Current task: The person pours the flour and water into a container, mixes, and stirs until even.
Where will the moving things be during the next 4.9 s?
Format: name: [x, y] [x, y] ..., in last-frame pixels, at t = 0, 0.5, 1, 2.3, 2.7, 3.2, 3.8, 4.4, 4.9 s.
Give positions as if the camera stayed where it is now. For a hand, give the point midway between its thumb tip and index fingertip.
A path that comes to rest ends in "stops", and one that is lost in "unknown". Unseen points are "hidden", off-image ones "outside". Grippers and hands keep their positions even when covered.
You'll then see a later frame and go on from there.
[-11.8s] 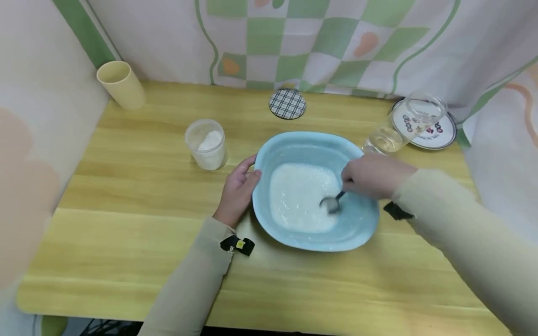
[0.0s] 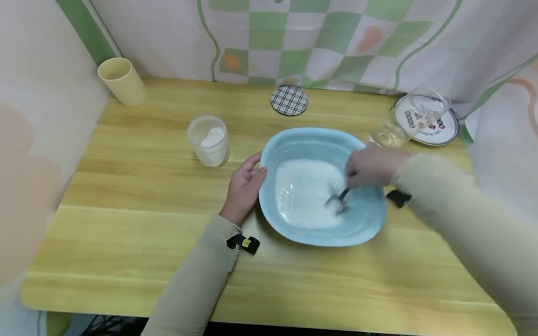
dark metal spoon: hidden [323, 202] [344, 176] [357, 176] [351, 160] [353, 165] [353, 168] [343, 192] [343, 192]

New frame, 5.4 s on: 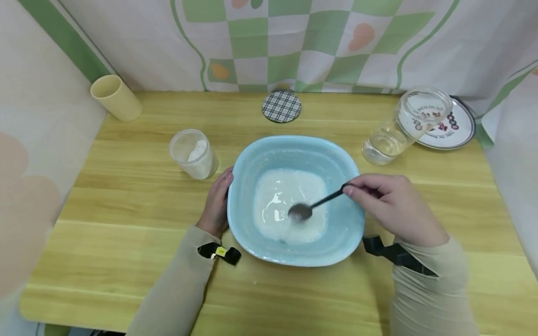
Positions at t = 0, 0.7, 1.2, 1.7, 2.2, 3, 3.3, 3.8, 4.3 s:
dark metal spoon: [317, 203] [335, 203] [335, 213] [334, 212] [333, 209] [327, 192] [331, 214] [333, 214] [337, 192]
right hand: [357, 193] [366, 194] [363, 198] [364, 199] [367, 197] [367, 188] [369, 196] [372, 197] [375, 187]

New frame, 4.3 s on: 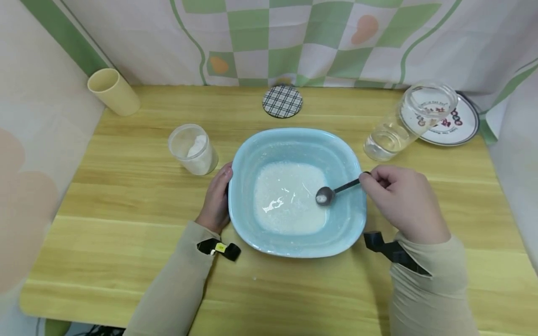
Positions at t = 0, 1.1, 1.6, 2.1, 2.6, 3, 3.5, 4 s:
dark metal spoon: [338, 189] [330, 184] [328, 185] [328, 187] [330, 204] [330, 219] [322, 212] [329, 209]
right hand: [377, 184] [359, 183] [354, 183] [353, 186] [358, 198] [362, 214] [346, 196] [346, 196]

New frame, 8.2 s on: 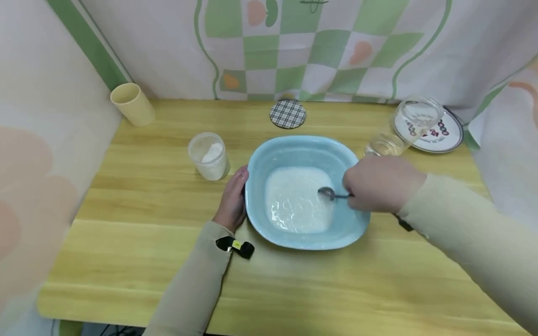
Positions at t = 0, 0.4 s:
dark metal spoon: [334, 195] [303, 174]
right hand: [364, 199] [334, 185]

